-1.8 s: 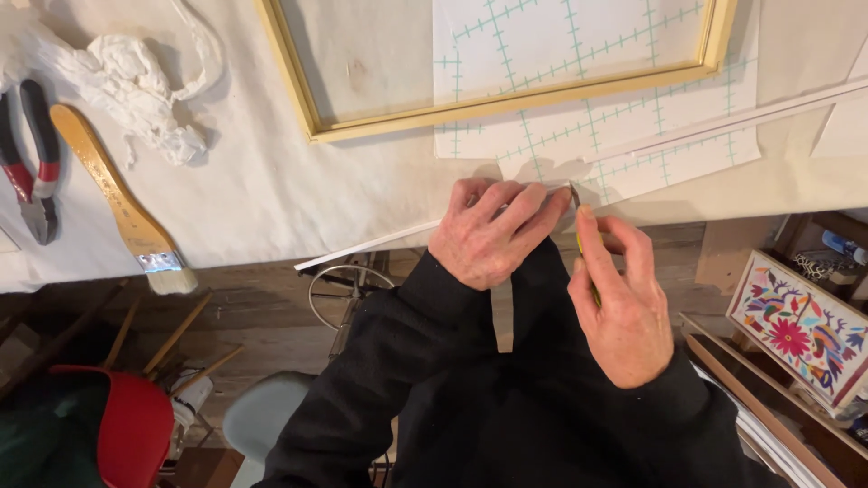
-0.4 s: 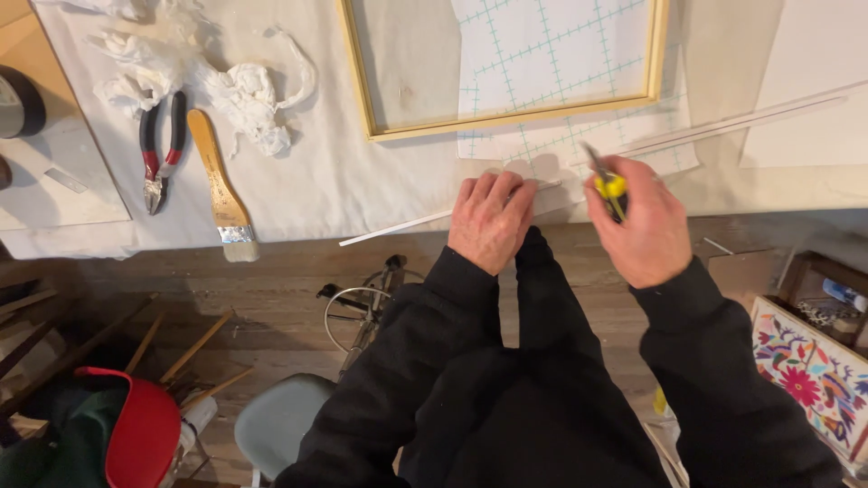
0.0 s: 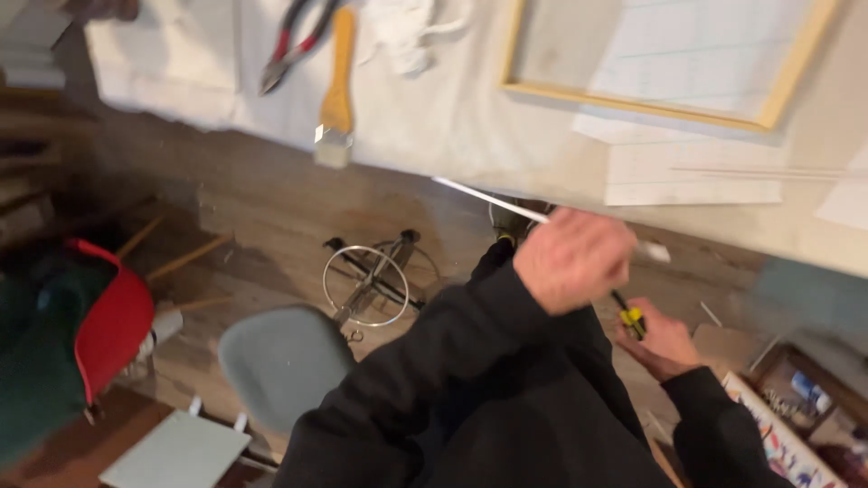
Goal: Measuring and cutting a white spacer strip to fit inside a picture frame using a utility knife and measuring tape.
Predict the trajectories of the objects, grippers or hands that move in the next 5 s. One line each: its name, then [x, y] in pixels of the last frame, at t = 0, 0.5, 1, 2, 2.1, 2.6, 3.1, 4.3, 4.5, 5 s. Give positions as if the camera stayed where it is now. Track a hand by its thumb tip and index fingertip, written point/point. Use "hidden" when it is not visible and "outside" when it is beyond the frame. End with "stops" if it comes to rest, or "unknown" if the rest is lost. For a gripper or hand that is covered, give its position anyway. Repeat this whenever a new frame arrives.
yellow and black utility knife: [631, 319] [504, 247] [532, 249] [783, 321] [808, 329] [565, 325] [638, 341] [443, 377] [451, 373] [605, 342]
white spacer strip: [549, 220] [430, 393] [418, 389] [570, 286] [593, 276] [382, 276] [432, 310] [448, 354] [462, 354] [408, 316]
left hand: [612, 251]/[616, 242] [498, 406]/[487, 403] [476, 381]/[465, 376] [410, 285]/[414, 274] [359, 273]/[359, 261] [523, 326]/[533, 288] [384, 303]/[401, 291] [376, 334]/[403, 341] [379, 334]/[405, 345] [256, 310]/[299, 302]
right hand: [618, 318]/[630, 299] [508, 255]/[503, 239] [519, 261]/[518, 249] [716, 322]/[734, 306] [734, 326]/[752, 309] [517, 325]/[529, 308] [583, 332]/[605, 323] [410, 366]/[412, 367] [420, 362]/[421, 363] [571, 327]/[583, 325]

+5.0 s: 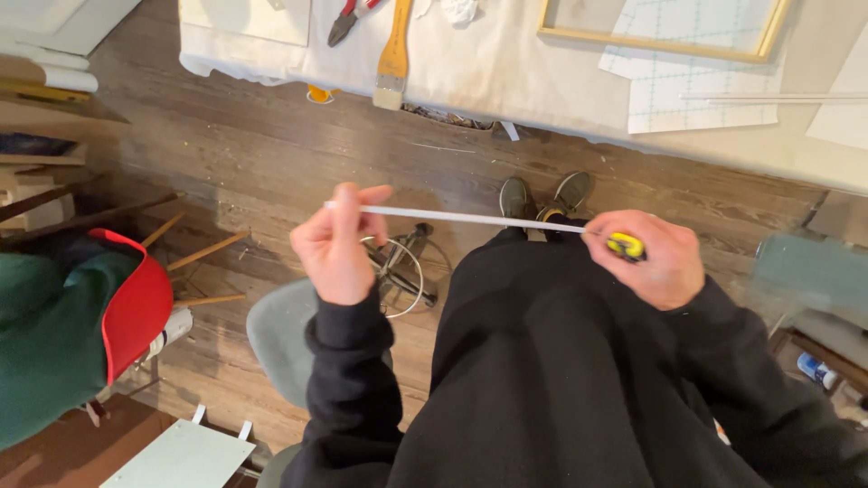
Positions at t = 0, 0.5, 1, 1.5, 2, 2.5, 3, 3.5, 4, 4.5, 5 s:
yellow and black utility knife: [625, 247] [636, 249] [564, 249] [595, 260] [594, 256] [555, 253] [598, 249] [701, 257] [630, 262] [595, 237] [624, 233]
white spacer strip: [464, 217] [497, 220] [514, 235] [566, 244] [538, 240] [608, 223] [587, 233] [506, 236] [578, 224] [617, 221] [592, 230]
left hand: [344, 194]/[375, 197] [411, 203]/[432, 209] [509, 248]/[511, 220] [394, 222]/[394, 213] [469, 232]/[470, 224] [506, 239]/[506, 238] [484, 240]/[483, 242] [366, 222]/[373, 228] [506, 216]/[505, 222] [533, 220]/[529, 225] [556, 233]/[557, 224]
right hand: [595, 241]/[607, 233] [593, 241]/[601, 215] [532, 249]/[531, 231] [558, 255]/[559, 240] [556, 252]/[559, 236] [518, 250]/[525, 233] [559, 242]/[568, 228] [671, 247]/[680, 240] [586, 244]/[597, 222] [557, 232]/[569, 218] [580, 235]/[580, 213]

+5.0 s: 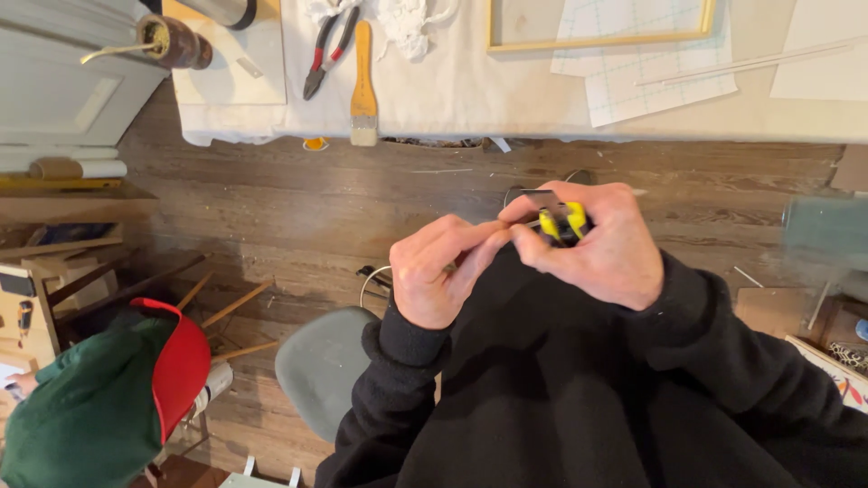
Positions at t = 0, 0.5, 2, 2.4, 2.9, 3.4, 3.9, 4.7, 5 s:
yellow and black utility knife: [562, 221] [601, 222] [761, 203] [836, 100] [797, 41] [759, 31] [743, 35] stops
white spacer strip: [529, 224] [524, 227] [552, 197] [626, 123] [627, 61] [622, 53] [620, 57] stops
left hand: [495, 233]/[493, 224] [440, 233]/[430, 226] [408, 187]/[416, 180] [485, 124]/[493, 122] [517, 83]/[503, 70] [533, 72]/[528, 47] [534, 67]/[534, 55] [532, 66]/[530, 56] [531, 67]/[528, 57]
right hand: [522, 230]/[517, 210] [565, 231]/[564, 221] [696, 194]/[699, 189] [774, 98]/[779, 83] [757, 43]/[762, 35] [728, 35]/[732, 29] [722, 39]/[719, 33] [721, 50]/[726, 42] [721, 50]/[726, 40]

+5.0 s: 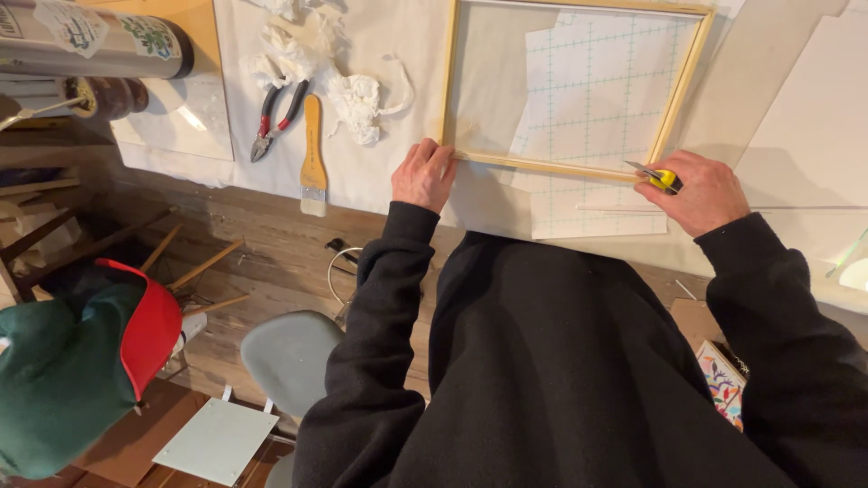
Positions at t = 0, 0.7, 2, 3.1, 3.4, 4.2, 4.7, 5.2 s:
yellow and black utility knife: [662, 179] [567, 21] [679, 80] [671, 87] [761, 201] [764, 283] [787, 303] [708, 342]
white spacer strip: [545, 164] [523, 174] [654, 56] [659, 85] [660, 104] stops
white spacer strip: [654, 210] [654, 210] [654, 210] [654, 210] [654, 210] [686, 223] [651, 271] [551, 299]
light wooden picture frame: [571, 85] [548, 96] [567, 51] [574, 65] [572, 103] stops
left hand: [454, 161]/[450, 153] [569, 192]/[540, 165] [486, 100]/[472, 60] [550, 183]/[557, 171] [582, 235]/[592, 227] [597, 221]/[603, 219] [564, 261]/[568, 252] [516, 335]/[521, 293]
right hand: [640, 187]/[649, 172] [564, 37]/[562, 7] [637, 90]/[654, 67] [643, 94]/[664, 88] [726, 198]/[737, 197] [738, 268]/[751, 261] [733, 288]/[735, 279] [649, 328]/[650, 323]

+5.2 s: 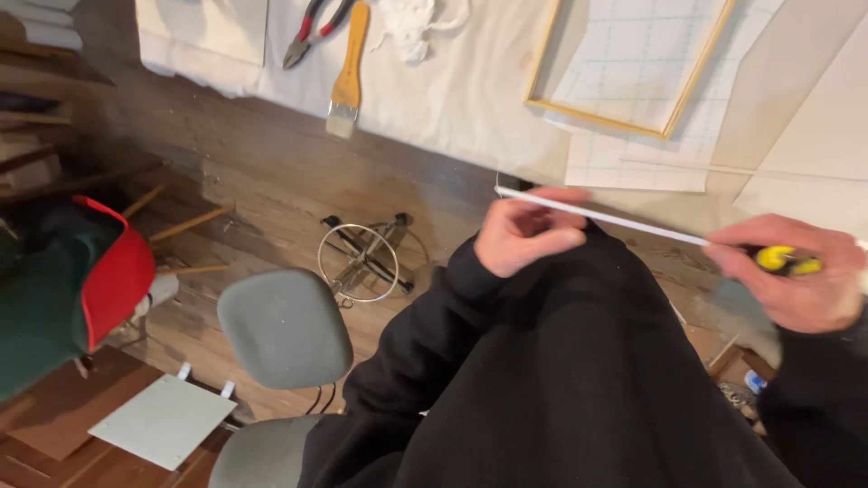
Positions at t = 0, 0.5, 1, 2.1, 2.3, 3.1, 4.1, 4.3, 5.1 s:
yellow and black utility knife: [781, 259] [694, 289] [695, 304] [794, 159] [792, 155] [760, 224] [751, 241] [742, 239] [782, 161]
white spacer strip: [608, 218] [517, 264] [529, 261] [665, 89] [662, 88] [572, 182] [571, 192] [589, 177] [648, 113]
left hand: [575, 238]/[585, 195] [458, 232]/[473, 224] [524, 261]/[535, 237] [561, 133]/[545, 102] [564, 128]/[548, 97] [455, 186]/[481, 184] [516, 211]/[525, 197] [531, 195]/[538, 187] [571, 124]/[548, 86]
right hand: [714, 249]/[716, 243] [639, 278]/[636, 268] [644, 284]/[649, 274] [745, 146]/[754, 143] [741, 146]/[751, 141] [702, 221]/[701, 206] [677, 225]/[691, 216] [688, 218]/[696, 209] [737, 154]/[743, 149]

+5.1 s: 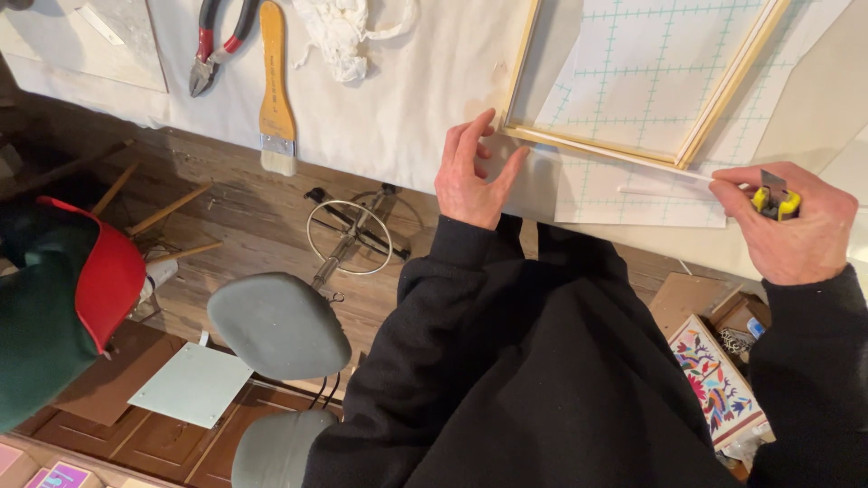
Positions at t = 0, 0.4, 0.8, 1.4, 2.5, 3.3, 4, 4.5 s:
yellow and black utility knife: [776, 201] [754, 190] [723, 185] [737, 196] [677, 159] [679, 158] [675, 160] [689, 161]
left hand: [524, 153]/[491, 110] [523, 150]/[494, 105] [585, 170]/[600, 147] [616, 171]/[628, 166] [618, 171]/[640, 161] stops
right hand: [722, 188]/[730, 181] [702, 181]/[712, 173] [678, 178]/[691, 174] [693, 185]/[699, 164] [666, 173]/[666, 153] [664, 174]/[667, 154] [666, 174]/[656, 152] [676, 176]/[664, 149]

